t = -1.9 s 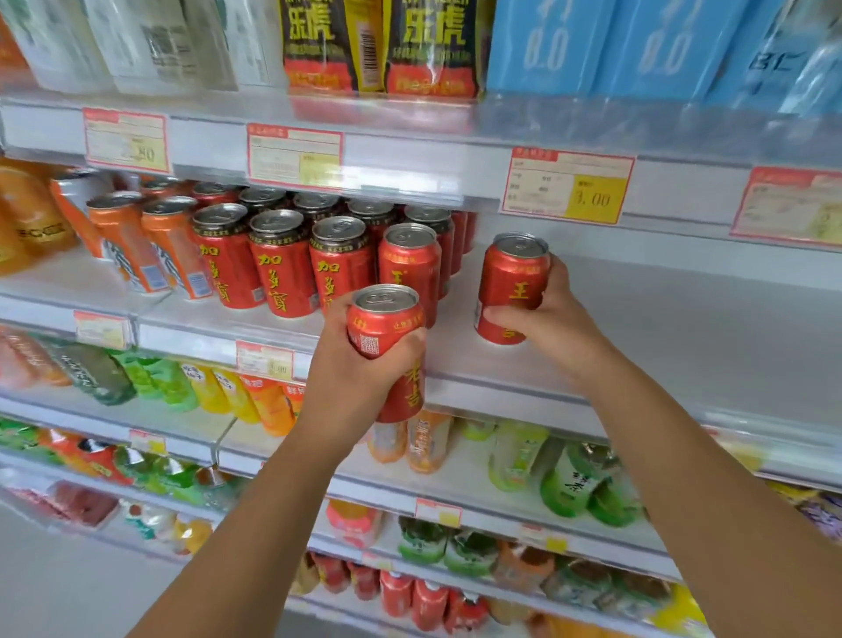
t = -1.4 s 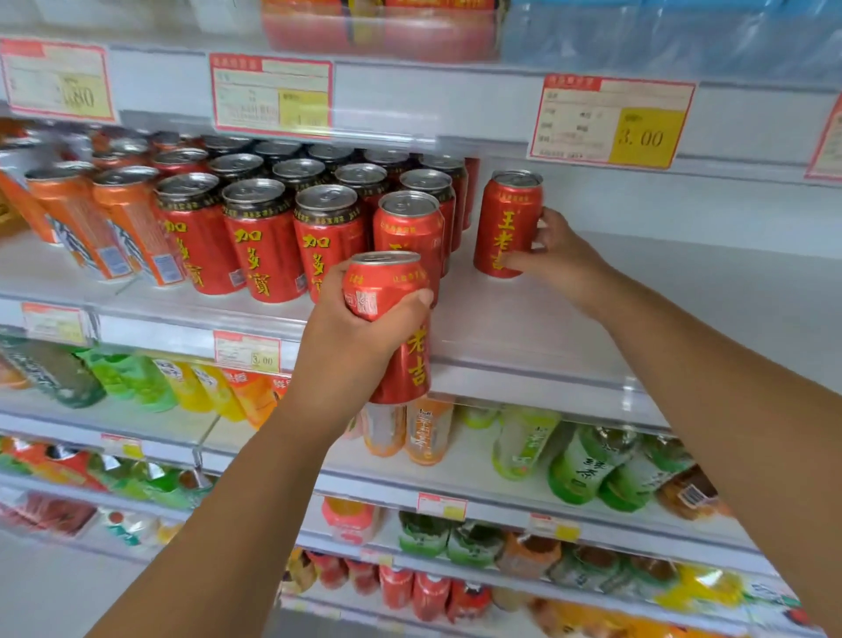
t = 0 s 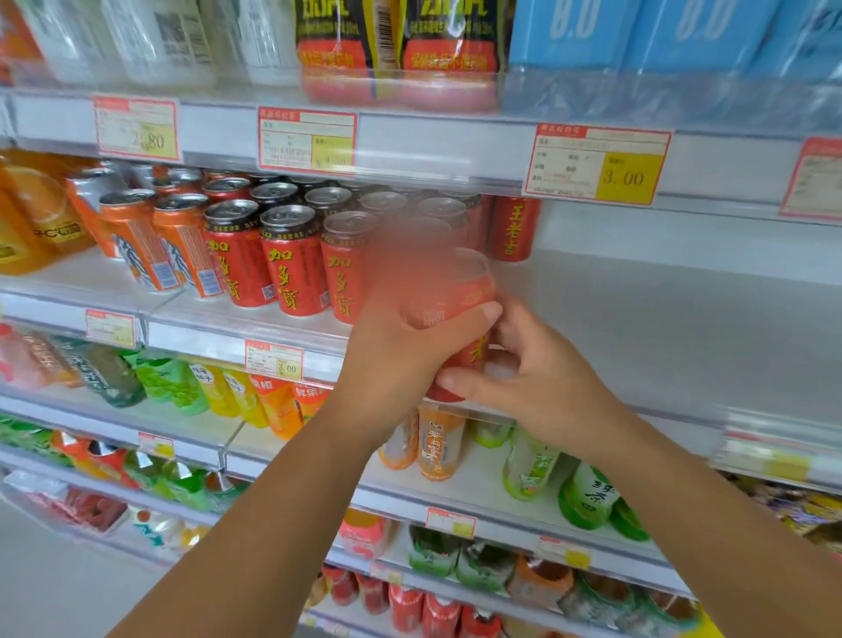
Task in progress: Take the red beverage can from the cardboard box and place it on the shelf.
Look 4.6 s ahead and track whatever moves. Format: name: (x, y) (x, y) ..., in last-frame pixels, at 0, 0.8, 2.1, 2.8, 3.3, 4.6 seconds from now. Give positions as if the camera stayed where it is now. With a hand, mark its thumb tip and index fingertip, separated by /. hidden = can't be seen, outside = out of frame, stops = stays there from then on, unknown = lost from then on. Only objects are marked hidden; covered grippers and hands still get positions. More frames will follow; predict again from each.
red beverage can: (457, 326) (506, 246) hidden hidden hidden (482, 222)
red beverage can: hidden hidden outside outside outside (423, 427)
red beverage can: hidden hidden outside outside outside (273, 462)
left hand: (497, 316)/(455, 261) (442, 387)/(413, 346) outside outside outside (321, 507)/(287, 421)
right hand: (432, 387)/(448, 282) (485, 273)/(533, 232) outside outside outside (402, 448)/(489, 379)

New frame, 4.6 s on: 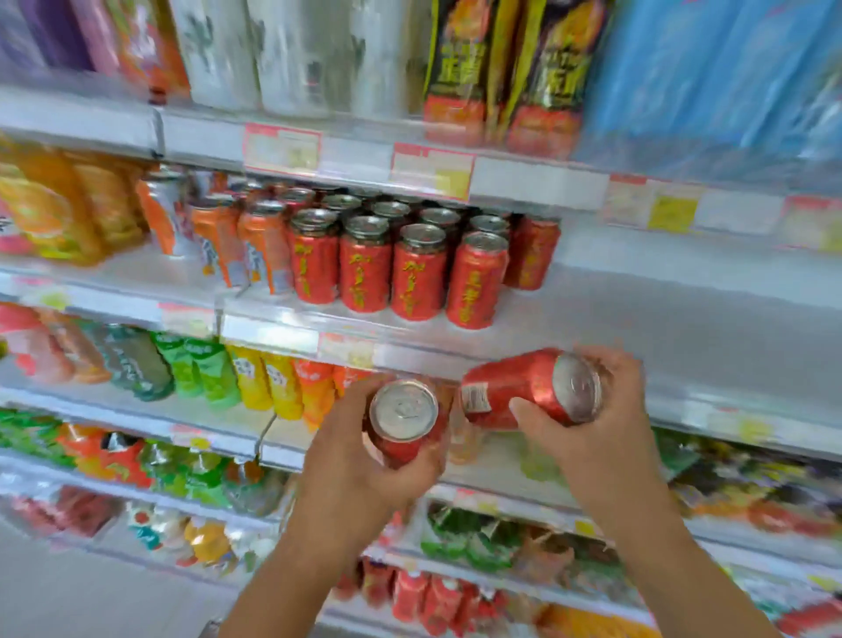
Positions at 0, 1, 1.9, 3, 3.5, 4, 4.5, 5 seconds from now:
red beverage can: (529, 389) (551, 283) (540, 241) stops
red beverage can: (404, 421) (467, 334) (527, 299) (529, 293) stops
left hand: (444, 454)/(407, 391) (492, 338)/(468, 292) (553, 302)/(529, 256) (480, 369)/(448, 338) (452, 385)/(428, 338) outside outside outside
right hand: (503, 409)/(569, 356) (530, 306)/(565, 269) (504, 357)/(530, 273) (520, 316)/(547, 277) (537, 348)/(569, 311) outside outside outside

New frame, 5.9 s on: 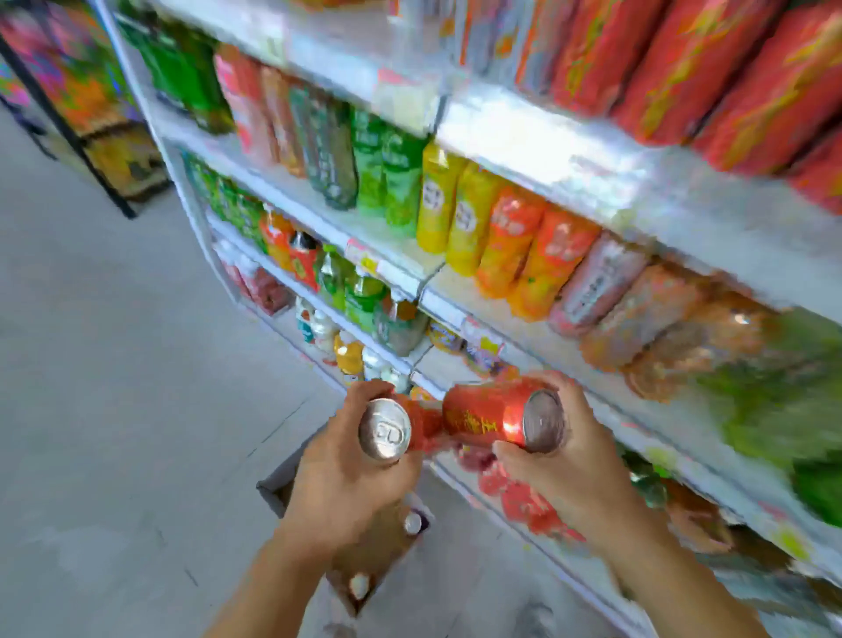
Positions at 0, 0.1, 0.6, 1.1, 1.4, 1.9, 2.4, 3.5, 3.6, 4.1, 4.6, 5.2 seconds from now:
red beverage can: (503, 416) (617, 402) outside outside outside outside outside outside outside outside outside hidden
red beverage can: (399, 426) (468, 402) outside outside outside outside outside outside outside outside outside outside
left hand: (417, 461)/(396, 396) (498, 443)/(457, 362) outside outside outside outside outside outside outside outside outside (353, 552)/(345, 559)
right hand: (492, 452)/(516, 380) (586, 442)/(645, 372) outside outside outside outside outside outside outside outside outside (435, 507)/(429, 494)

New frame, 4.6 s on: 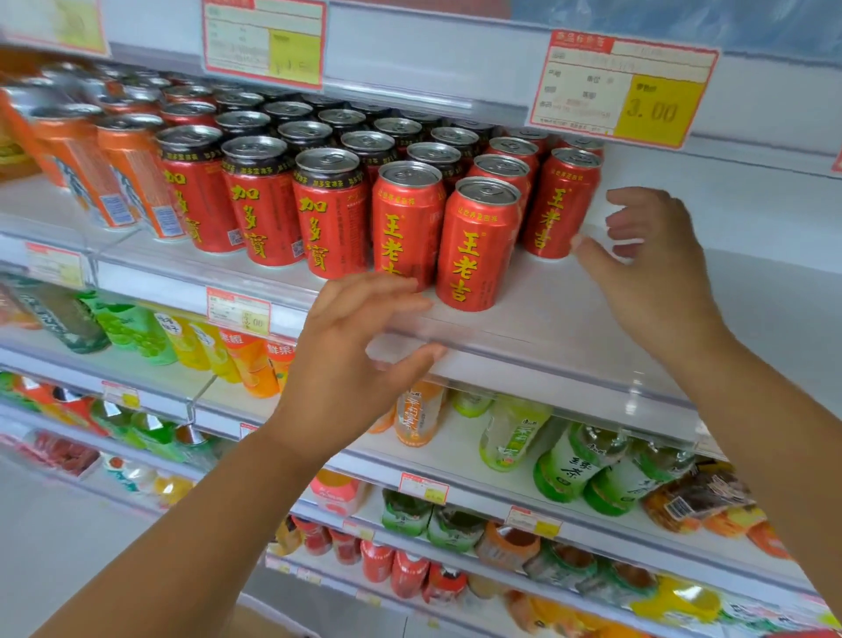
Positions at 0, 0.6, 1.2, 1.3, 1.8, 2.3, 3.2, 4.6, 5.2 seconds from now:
red beverage can: hidden outside outside outside outside outside (374, 469) (573, 231) (599, 189)
red beverage can: hidden outside outside outside outside outside (207, 459) (446, 333) (485, 326)
left hand: (437, 343)/(428, 303) outside outside outside outside outside (222, 513)/(239, 396) (472, 346)/(476, 297) (521, 344)/(512, 287)
right hand: (574, 238)/(606, 195) outside/(246, 632) outside outside outside outside (382, 484)/(447, 405) (533, 267)/(591, 224) (492, 430)/(517, 297)

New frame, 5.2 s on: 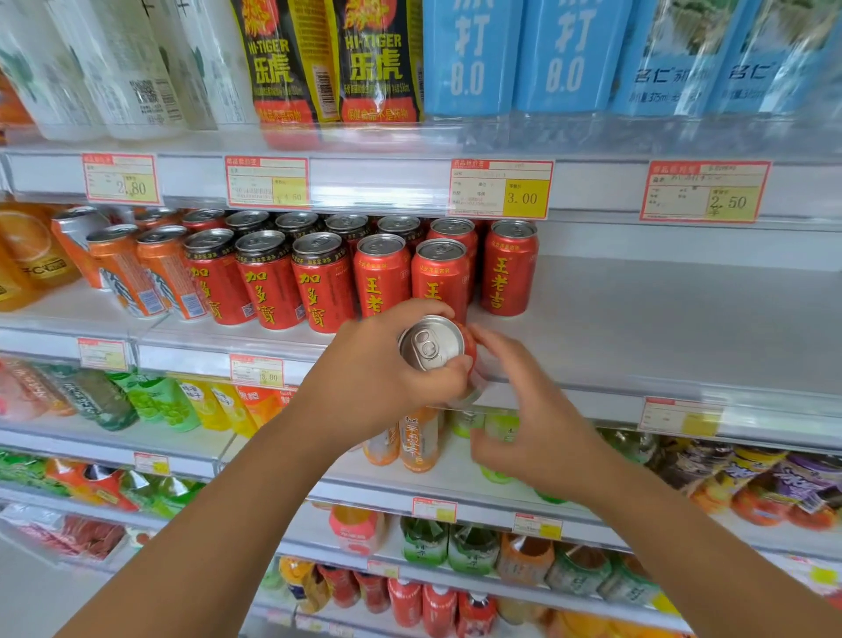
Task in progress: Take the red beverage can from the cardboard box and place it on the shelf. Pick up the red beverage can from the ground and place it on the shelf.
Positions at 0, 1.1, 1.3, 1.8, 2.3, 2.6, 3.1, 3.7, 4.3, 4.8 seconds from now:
red beverage can: (439, 353) (503, 299) (502, 297) (500, 295) (500, 296) (504, 271) stops
left hand: (467, 361)/(457, 322) (433, 384)/(416, 350) (433, 383)/(415, 350) (433, 383)/(416, 349) (432, 384)/(416, 348) (432, 417)/(432, 373) outside outside outside outside
right hand: (462, 431)/(465, 328) (479, 329)/(534, 280) (485, 324)/(520, 277) (485, 323)/(533, 275) (490, 318)/(538, 273) (603, 460)/(626, 432) outside outside outside outside

